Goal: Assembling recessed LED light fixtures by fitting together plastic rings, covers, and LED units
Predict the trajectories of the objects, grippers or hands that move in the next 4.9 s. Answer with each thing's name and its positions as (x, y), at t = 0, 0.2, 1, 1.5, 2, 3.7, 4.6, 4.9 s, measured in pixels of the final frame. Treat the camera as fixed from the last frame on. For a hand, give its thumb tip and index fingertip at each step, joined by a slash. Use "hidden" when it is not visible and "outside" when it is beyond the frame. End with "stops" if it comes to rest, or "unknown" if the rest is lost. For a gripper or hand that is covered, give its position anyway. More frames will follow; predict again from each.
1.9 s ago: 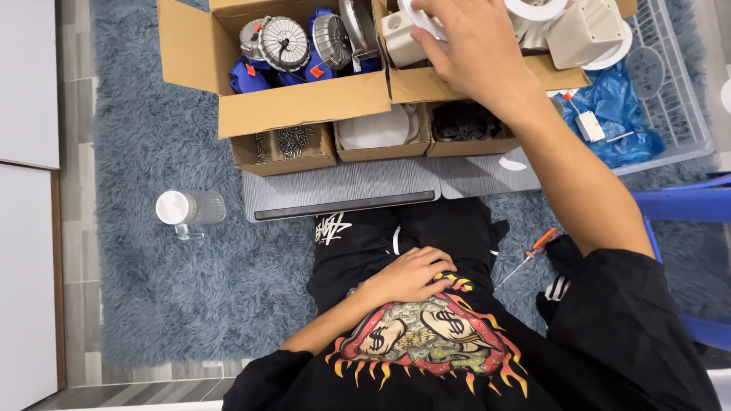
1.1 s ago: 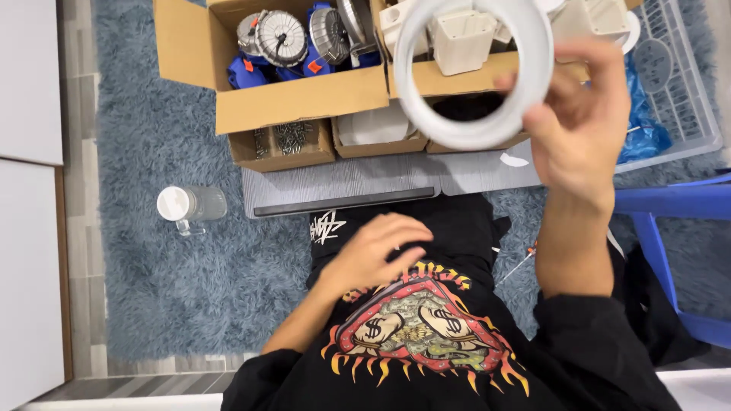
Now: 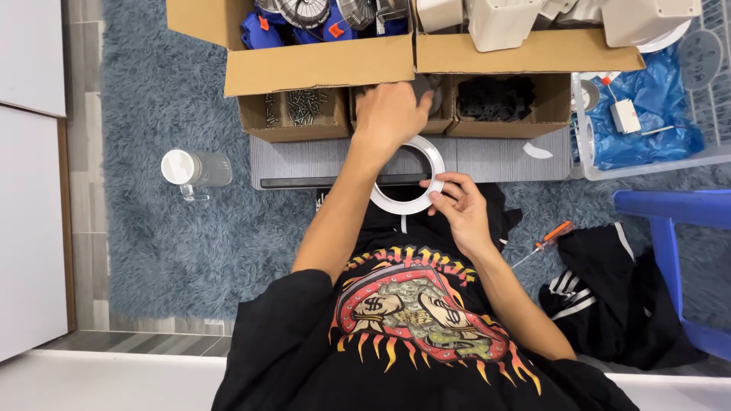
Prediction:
large white plastic ring: (405, 175) (402, 176) (392, 172) (389, 174) (393, 171) (371, 175) stops
large white diffuser disc: (418, 89) (420, 86) (425, 90) (413, 107) (396, 169) (374, 175) stops
gray LED unit with white cable: (392, 9) (392, 9) hidden hidden hidden (358, 12) (315, 17) (339, 126)
left hand: (434, 94)/(405, 104) (435, 91)/(411, 104) (434, 113)/(416, 86) (434, 140)/(409, 94) (393, 208)/(398, 162) (385, 24)/(357, 9) (335, 61)/(293, 27) (334, 157)/(339, 126)
right hand: (432, 193)/(438, 176) (428, 196)/(433, 181) (423, 196)/(424, 177) (429, 199)/(436, 175) (437, 198)/(443, 173) (440, 194)/(442, 172) (453, 183)/(450, 167) (444, 179)/(463, 143)

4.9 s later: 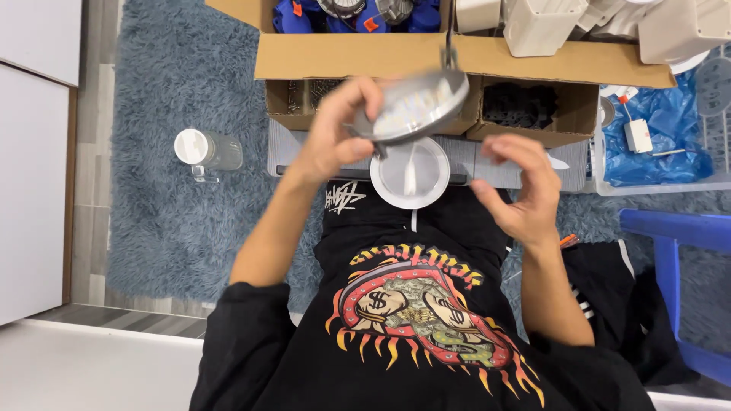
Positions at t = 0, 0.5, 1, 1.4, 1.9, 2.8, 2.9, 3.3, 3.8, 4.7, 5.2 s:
large white plastic ring: (410, 172) (410, 172) (410, 172) (410, 172) (410, 172) (407, 165) (407, 165) (410, 164) (423, 165) (484, 183) (485, 184)
gray LED unit with white cable: (411, 108) (451, 174) (430, 160) (414, 163) (410, 162) (411, 165) (410, 165) (411, 166) (423, 166) (437, 198) (438, 194)
left hand: (370, 146)/(374, 117) (402, 173)/(441, 169) (404, 163)/(405, 131) (405, 169)/(401, 135) (399, 171)/(398, 142) (395, 177)/(395, 150) (396, 178)/(394, 151) (405, 185)/(401, 145) (433, 193)/(433, 139) (448, 226)/(453, 159) (441, 219)/(450, 157)
right hand: (469, 180)/(494, 145) (453, 192)/(492, 160) (450, 160)/(463, 129) (435, 157)/(441, 134) (426, 162)/(433, 140) (424, 168)/(430, 146) (423, 169)/(429, 146) (423, 169)/(429, 147) (426, 168)/(435, 145) (436, 257)/(484, 140) (446, 243)/(479, 138)

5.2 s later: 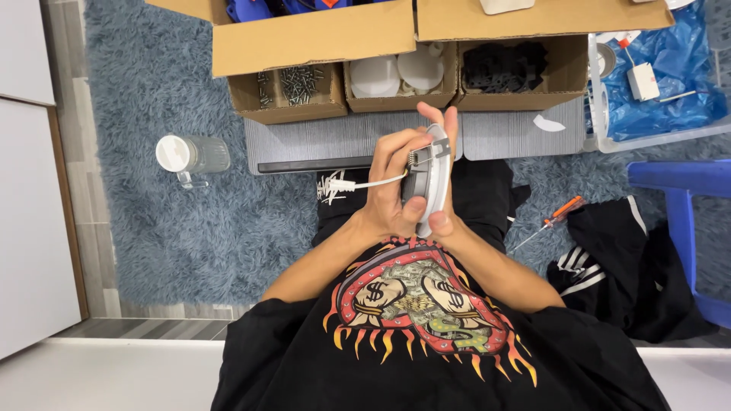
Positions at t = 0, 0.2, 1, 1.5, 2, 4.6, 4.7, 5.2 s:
large white plastic ring: (437, 180) (434, 175) (461, 179) (465, 173) (492, 179) hidden hidden hidden
large white diffuser disc: hidden hidden hidden (460, 175) (485, 181) hidden hidden hidden
gray LED unit with white cable: (419, 179) (418, 174) (442, 177) (430, 160) (462, 156) hidden hidden hidden
left hand: (423, 206)/(428, 138) (421, 203)/(422, 133) (442, 189)/(449, 137) (436, 165)/(460, 126) (486, 172)/(519, 144) (426, 144)/(424, 134) (424, 144)/(422, 135) (424, 149)/(419, 140)
right hand: (433, 230)/(459, 112) (432, 211)/(451, 104) (460, 215)/(480, 106) (514, 185)/(502, 133) (500, 190)/(499, 158) unknown

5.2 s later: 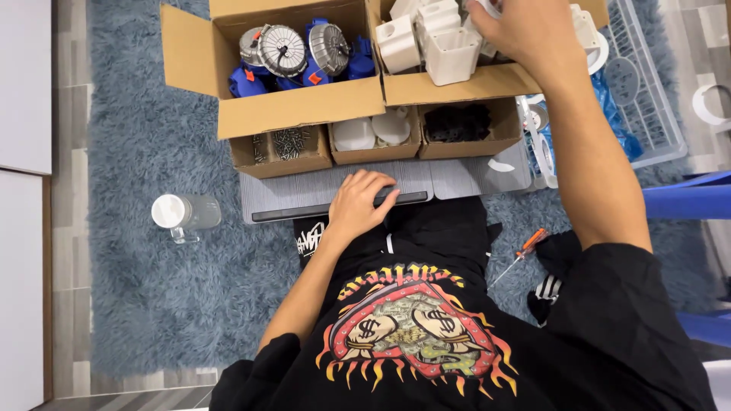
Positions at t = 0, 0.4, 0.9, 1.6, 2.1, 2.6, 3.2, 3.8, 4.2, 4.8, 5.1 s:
small white plastic ring: (545, 14) (581, 17) (411, 185) (393, 184) (393, 181) (393, 180) (395, 179) (393, 177) (391, 176) (385, 175) (383, 175)
small white diffuser disc: (391, 126) (391, 126) (391, 126) (395, 126) (398, 121) (373, 127) (393, 180) stops
left hand: (398, 192)/(393, 185) (394, 192)/(391, 186) (365, 186)/(367, 176) (417, 132)/(383, 137) (407, 126)/(395, 122) (367, 144)/(363, 127) (389, 198)/(379, 170) (394, 200)/(384, 173) (393, 201)/(384, 176) (412, 211)/(405, 188) (413, 210)/(406, 188)

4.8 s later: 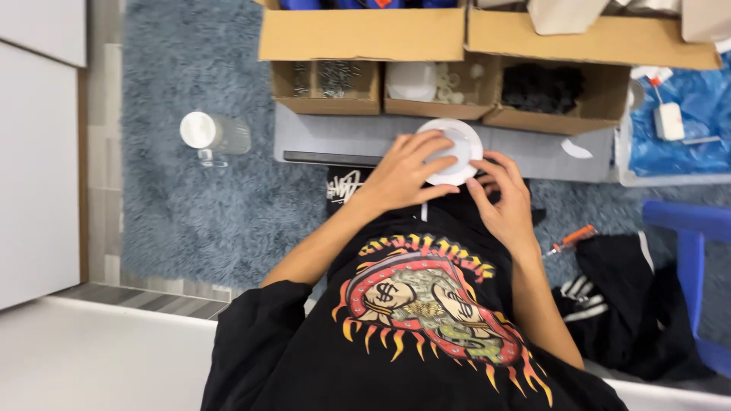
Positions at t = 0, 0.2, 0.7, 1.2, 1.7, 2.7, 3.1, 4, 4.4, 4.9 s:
finned LED unit with orange clips: hidden hidden hidden hidden (410, 33) (461, 145) (455, 146) (447, 150) stops
right hand: (471, 179)/(473, 162) (471, 178)/(473, 160) (476, 181)/(480, 161) (484, 183)/(491, 163) (497, 178)/(501, 164) (467, 171)/(486, 139) (462, 169)/(472, 140) (457, 163)/(461, 144) stops

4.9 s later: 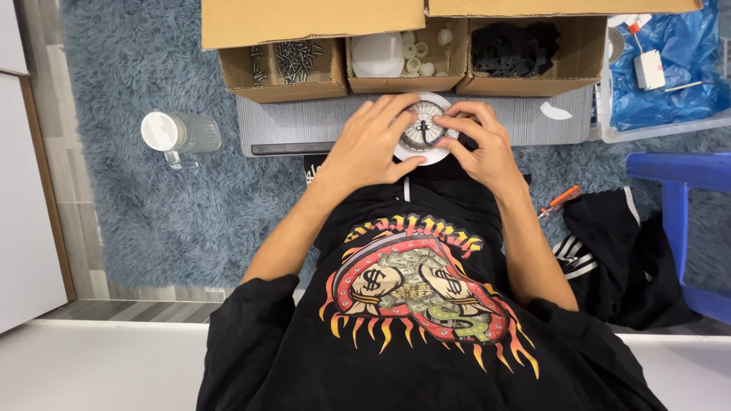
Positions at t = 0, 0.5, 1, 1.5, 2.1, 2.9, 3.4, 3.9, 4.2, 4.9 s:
small white plastic ring: (424, 129) (430, 129) (419, 133) (428, 129) (650, 75) (489, 180) (452, 209) (456, 226) (469, 228) (458, 188)
finned LED unit with orange clips: (423, 126) (431, 127) (431, 133) (443, 158) (514, 146) (449, 181) (419, 186) (424, 186) (431, 190) (404, 170)
left hand: (421, 157)/(414, 121) (438, 150)/(439, 102) (440, 155)/(439, 108) (457, 188)/(465, 124) (526, 173)/(531, 111) (461, 200)/(456, 152) (432, 202)/(426, 157) (441, 200)/(433, 155) (443, 206)/(440, 152) (426, 206)/(411, 141)
right hand: (435, 139)/(436, 118) (435, 139)/(437, 118) (434, 145)/(444, 114) (461, 216)/(493, 111) (577, 177)/(549, 83) (485, 176)/(457, 128) (440, 178)/(426, 137) (445, 175)/(428, 135) (466, 197)/(447, 121) (457, 170)/(441, 141)

